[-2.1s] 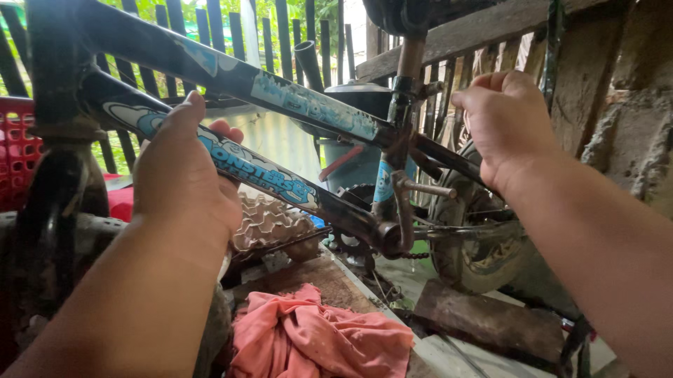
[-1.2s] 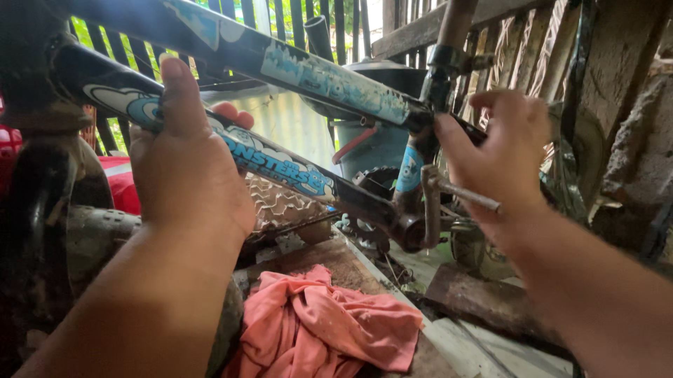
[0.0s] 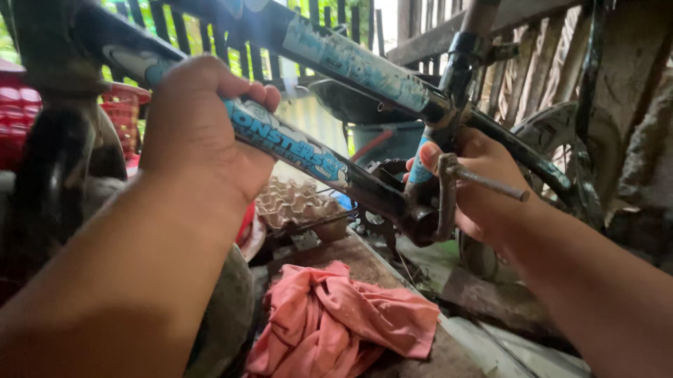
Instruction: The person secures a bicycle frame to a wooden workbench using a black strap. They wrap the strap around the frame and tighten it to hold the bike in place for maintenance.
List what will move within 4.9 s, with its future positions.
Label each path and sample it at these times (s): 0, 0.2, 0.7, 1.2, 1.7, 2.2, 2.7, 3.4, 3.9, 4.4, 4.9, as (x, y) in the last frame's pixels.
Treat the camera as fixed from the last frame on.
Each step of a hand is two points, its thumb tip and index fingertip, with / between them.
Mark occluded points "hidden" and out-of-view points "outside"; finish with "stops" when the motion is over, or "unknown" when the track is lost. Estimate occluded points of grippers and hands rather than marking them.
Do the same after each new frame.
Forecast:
small black and blue bicycle: (405, 91) (402, 62) outside outside outside (366, 3) (376, 34) (369, 84) (368, 98) (377, 105) (386, 106)
left hand: (231, 76)/(218, 71) (211, 6)/(198, 2) outside outside outside outside outside (186, 65)/(176, 59) (191, 97)/(185, 91) (207, 108)/(198, 99) (233, 140)/(233, 143)
right hand: (424, 142)/(426, 137) (420, 124)/(419, 119) (383, 58)/(380, 61) (350, 62)/(347, 50) (364, 81)/(356, 71) (380, 84)/(381, 84) (399, 102)/(395, 100) (400, 138)/(392, 151) (402, 148)/(396, 154) (424, 177)/(425, 156) (407, 140)/(405, 153)

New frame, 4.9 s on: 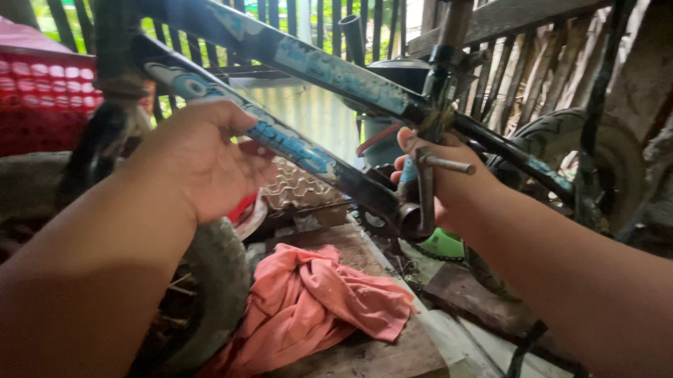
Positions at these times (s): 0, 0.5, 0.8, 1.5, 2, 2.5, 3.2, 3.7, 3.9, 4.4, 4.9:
left hand: (249, 117)/(249, 121) (212, 158)/(190, 154) (250, 126)/(222, 118) (289, 86)/(245, 75) (307, 86)/(260, 86) (285, 145)/(256, 134) (216, 73)/(186, 80) (223, 73)/(228, 75) (225, 70)/(232, 69) (214, 68)/(223, 73) (205, 136)/(185, 143)
right hand: (405, 129)/(404, 141) (406, 130)/(410, 144) (404, 133)/(410, 143) (409, 133)/(411, 144) (407, 136)/(410, 147) (408, 131)/(406, 140) (412, 131)/(410, 138) (414, 139)/(414, 138) (411, 142)/(410, 147) (414, 147)/(406, 153) (415, 152)/(412, 148)

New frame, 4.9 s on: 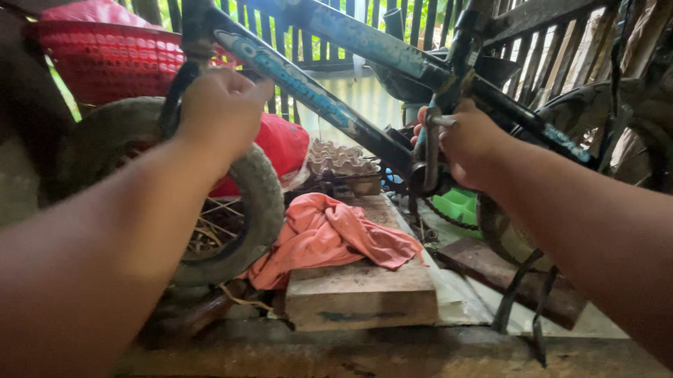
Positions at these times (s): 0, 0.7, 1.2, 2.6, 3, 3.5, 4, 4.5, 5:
left hand: (267, 85)/(254, 91) (197, 149)/(156, 75) (197, 137)/(153, 69) (195, 126)/(158, 62) (191, 128)/(157, 62) (192, 131)/(153, 63) (191, 138)/(153, 67) (200, 129)/(165, 63) (201, 122)/(164, 60)
right hand: (425, 113)/(423, 110) (433, 109)/(429, 115) (437, 104)/(428, 112) (416, 203)/(412, 174) (420, 206)/(421, 172) (430, 211)/(432, 154) (428, 225)/(431, 148) (424, 230)/(433, 148) (427, 198)/(448, 156)

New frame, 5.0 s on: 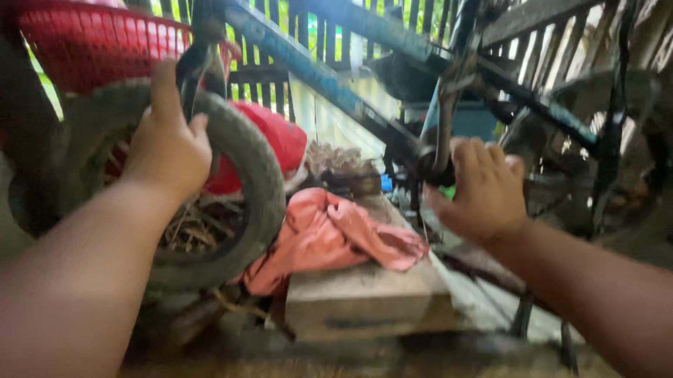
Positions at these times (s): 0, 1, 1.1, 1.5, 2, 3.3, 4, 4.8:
small black and blue bicycle: (410, 47) (403, 58) (401, 57) (403, 54) (404, 57) (405, 56) (404, 56) (388, 47)
black rubber strap: (615, 116) (615, 116) (615, 116) (615, 116) (615, 116) (448, 89) outside (401, 62)
left hand: (201, 120)/(163, 57) (221, 113)/(193, 53) (273, 91)/(263, 36) (404, 66)/(383, 23) (408, 68)/(385, 43) (408, 71)/(387, 34) (400, 72)/(386, 33) (380, 98)/(396, 32)
right hand: (430, 191)/(448, 149) (431, 186)/(438, 151) (433, 187)/(437, 155) (436, 188)/(436, 150) (520, 115)/(530, 84) (453, 98)/(447, 87) outside (391, 73)/(382, 72)

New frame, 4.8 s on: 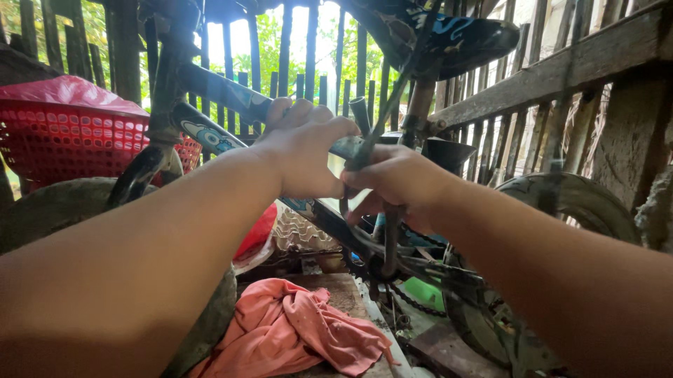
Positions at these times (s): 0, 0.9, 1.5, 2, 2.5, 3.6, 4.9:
small black and blue bicycle: (345, 147) (346, 144) (358, 152) (312, 204) (301, 194) (343, 148) (358, 153)
black rubber strap: (363, 155) (375, 159) (387, 166) (304, 106) (303, 118) (303, 139) (293, 147)
left hand: (337, 194)/(354, 132) (260, 140)/(211, 109) (261, 140)/(264, 144) (264, 140)/(271, 150) (254, 132)/(267, 151) (250, 137)/(271, 147) (259, 196)/(261, 198)
right hand: (346, 174)/(339, 170) (356, 180)/(354, 189) (368, 184)/(366, 193) (280, 115)/(277, 125) (269, 136)/(277, 140) (284, 214)/(296, 175) (303, 224)/(312, 206)

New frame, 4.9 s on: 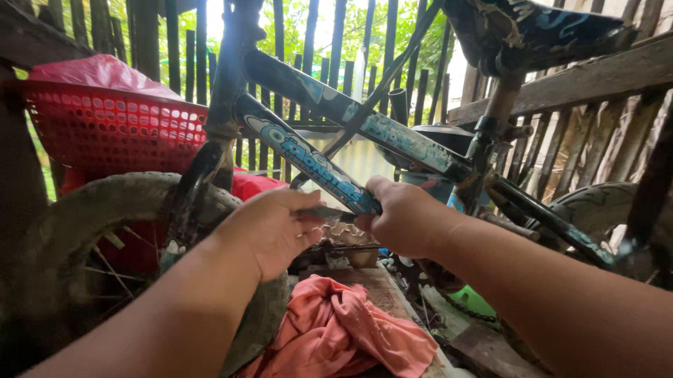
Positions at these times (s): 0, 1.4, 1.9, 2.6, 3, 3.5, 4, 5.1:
black rubber strap: (345, 139) (310, 149) (344, 164) (348, 164) (343, 159) (339, 155) (346, 157) (356, 164)
left hand: (315, 192)/(316, 195) (254, 264)/(237, 283) (284, 200)/(266, 203) (352, 183)/(346, 187) (338, 171)/(318, 187) (299, 165)/(300, 179) (308, 134)/(305, 151) (314, 139)/(318, 144)
right hand: (362, 224)/(368, 204) (364, 221)/(374, 202) (363, 220)/(375, 202) (365, 221)/(375, 199) (363, 221)/(374, 205) (360, 217)/(372, 203) (361, 217)/(372, 200) (587, 149)/(622, 105)

